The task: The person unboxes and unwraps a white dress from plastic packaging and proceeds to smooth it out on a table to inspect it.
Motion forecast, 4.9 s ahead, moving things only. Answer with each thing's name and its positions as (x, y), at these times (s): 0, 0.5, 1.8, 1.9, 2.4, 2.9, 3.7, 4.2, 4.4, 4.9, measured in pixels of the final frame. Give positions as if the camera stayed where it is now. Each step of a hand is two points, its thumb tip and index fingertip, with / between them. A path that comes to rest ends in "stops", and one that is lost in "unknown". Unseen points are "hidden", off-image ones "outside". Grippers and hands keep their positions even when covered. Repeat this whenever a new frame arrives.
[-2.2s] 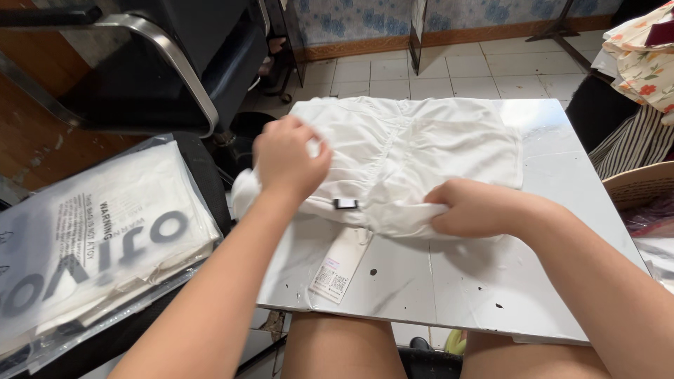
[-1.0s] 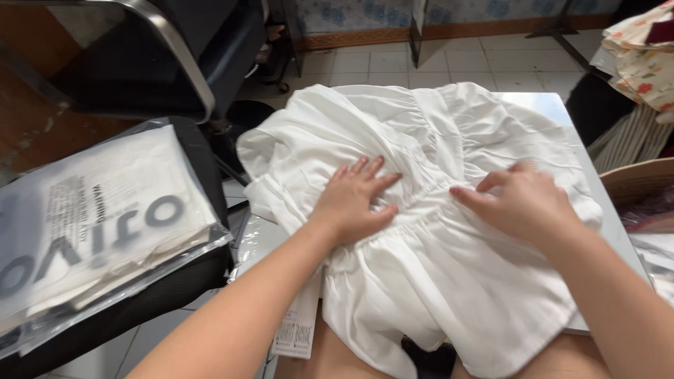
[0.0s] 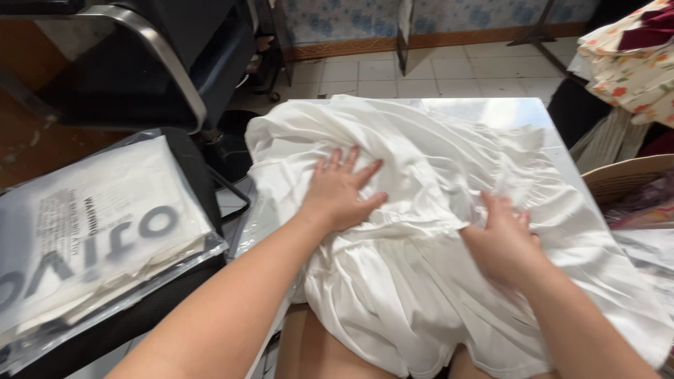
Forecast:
white button-front dress: (437, 226) (466, 236) (450, 238) (448, 239) (457, 243) (433, 244) (426, 236) (440, 214) (433, 220) (440, 232)
left hand: (385, 197)/(381, 160) (407, 245)/(420, 209) (345, 169)/(351, 159) (335, 159)/(343, 151) (360, 134)/(343, 121) (256, 144)/(250, 112) (318, 90)/(324, 95) (280, 71)/(282, 70) (287, 74)/(292, 53) (317, 153)/(291, 164)
right hand: (463, 226)/(485, 186) (452, 159)/(451, 139) (474, 162)/(488, 147) (462, 173)/(473, 162) (347, 137)/(348, 129) (412, 175)/(424, 155) (424, 173)/(434, 138) (554, 1)/(553, 12) (530, 46)/(537, 44) (435, 126)/(458, 119)

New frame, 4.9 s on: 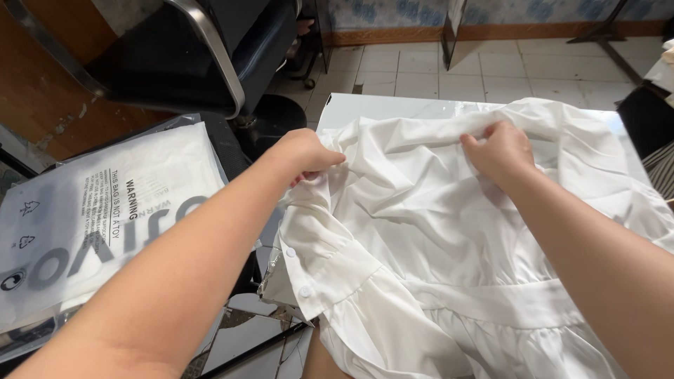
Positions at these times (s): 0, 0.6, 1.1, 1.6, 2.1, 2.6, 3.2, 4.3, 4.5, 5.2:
white button-front dress: (463, 253) (453, 256) (435, 236) (463, 269) (459, 252) outside (430, 150) (462, 199) (463, 205) (456, 204)
left hand: (338, 162)/(310, 171) (349, 149)/(337, 144) (289, 29)/(288, 24) (318, 158)/(316, 132) (361, 188)/(363, 182) outside (371, 249)/(387, 188) (286, 195)/(298, 182) (266, 159)/(283, 134) (382, 171)/(380, 163)
right hand: (463, 139)/(489, 133) (465, 155)/(467, 158) (495, 74)/(489, 34) (515, 177)/(539, 136) (481, 173)/(477, 167) outside (397, 230)/(393, 207) (420, 213)/(424, 184) (420, 215)/(424, 186) (418, 205)/(416, 186)

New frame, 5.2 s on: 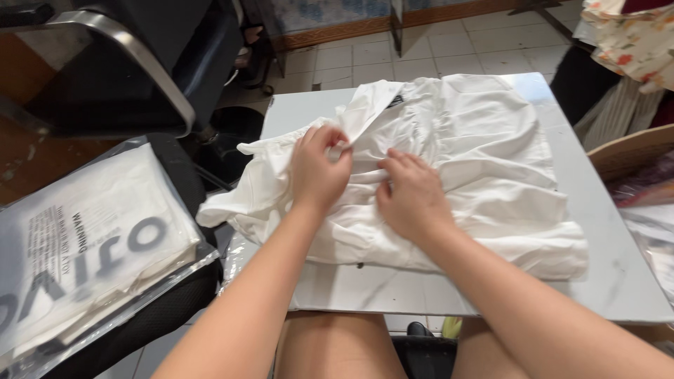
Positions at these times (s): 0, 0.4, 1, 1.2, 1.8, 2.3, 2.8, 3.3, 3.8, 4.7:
white button-front dress: (421, 177) (414, 173) (401, 186) (402, 186) (409, 180) (415, 182) (411, 184) (403, 156) (411, 169) (403, 234)
left hand: (346, 152)/(343, 145) (335, 189)/(334, 178) (304, 177)/(300, 168) (306, 183)/(305, 173) (289, 182)/(293, 170) (300, 179)/(301, 168) (278, 187)/(274, 176) (255, 105)/(252, 96) (337, 201)/(323, 176) (341, 194)/(347, 184)
right hand: (385, 182)/(382, 164) (384, 173)/(386, 141) (382, 132)/(383, 127) (416, 96)/(407, 87) (519, 151)/(506, 142) (518, 159)/(500, 146) (512, 158)/(500, 148) (553, 78)/(537, 68) (435, 163)/(430, 134) (360, 178)/(363, 156)

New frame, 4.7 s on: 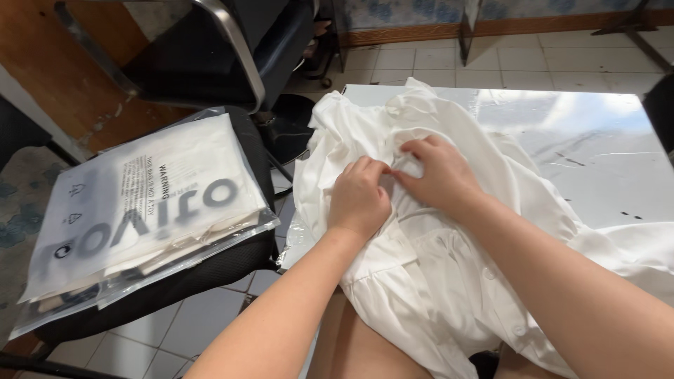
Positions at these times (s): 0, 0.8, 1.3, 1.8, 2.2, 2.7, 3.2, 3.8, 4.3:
white button-front dress: (437, 232) (441, 236) (441, 229) (440, 234) (435, 231) (437, 232) (440, 232) (438, 226) (444, 212)
left hand: (379, 186)/(386, 177) (393, 146)/(372, 143) (361, 135)/(360, 140) (408, 152)/(408, 154) (409, 155)/(408, 156) (419, 159)/(414, 162) (418, 157)/(414, 157) (397, 146)/(401, 145) (408, 148)/(406, 132)
right hand: (399, 173)/(402, 152) (425, 166)/(426, 155) (422, 161)/(418, 154) (417, 151)/(421, 150) (419, 155)/(423, 154) (425, 156)/(423, 153) (426, 151)/(425, 151) (429, 167)/(416, 153) (447, 153)/(457, 139)

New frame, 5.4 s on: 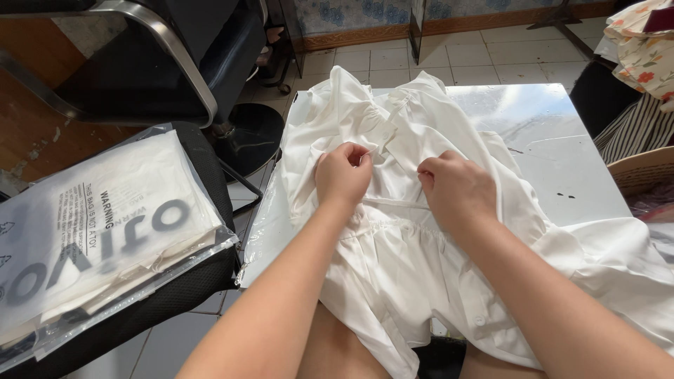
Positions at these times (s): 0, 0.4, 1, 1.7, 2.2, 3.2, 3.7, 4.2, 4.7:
white button-front dress: (421, 221) (419, 220) (418, 220) (419, 217) (418, 219) (419, 193) (416, 194) stops
left hand: (368, 155)/(364, 158) (398, 161)/(398, 163) (400, 167)/(398, 171) (406, 169)/(401, 173) (408, 165)/(405, 169) (374, 146)/(369, 126) (359, 153)/(352, 144) (383, 145)/(374, 144) (393, 151)/(392, 158)
right hand: (423, 175)/(422, 175) (406, 161)/(409, 165) (410, 162)/(408, 167) (410, 158)/(406, 167) (416, 158)/(410, 162) (415, 161)/(419, 152) (418, 164)/(420, 159) (415, 166)/(421, 164) (408, 154)/(411, 155)

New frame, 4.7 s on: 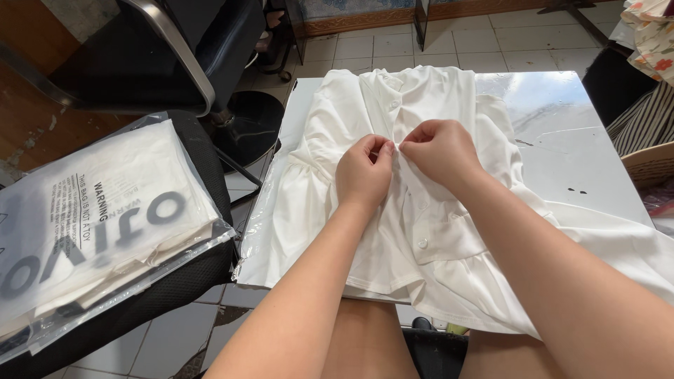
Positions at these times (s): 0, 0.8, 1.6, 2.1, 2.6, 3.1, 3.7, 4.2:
white button-front dress: (409, 189) (408, 189) (410, 191) (411, 188) (414, 187) (417, 171) (423, 170) (414, 172)
left hand: (391, 143)/(390, 150) (389, 148)/(387, 148) (391, 148)/(390, 146) (394, 153)/(389, 153) (381, 141)/(385, 141) (360, 128)/(367, 113) (347, 134)/(347, 133) (376, 146)/(383, 140)
right hand: (407, 147)/(410, 148) (405, 151)/(404, 154) (403, 146)/(395, 151) (399, 146)/(398, 148) (423, 153)/(407, 142) (399, 177)/(407, 151) (410, 169)/(413, 166) (404, 149)/(408, 146)

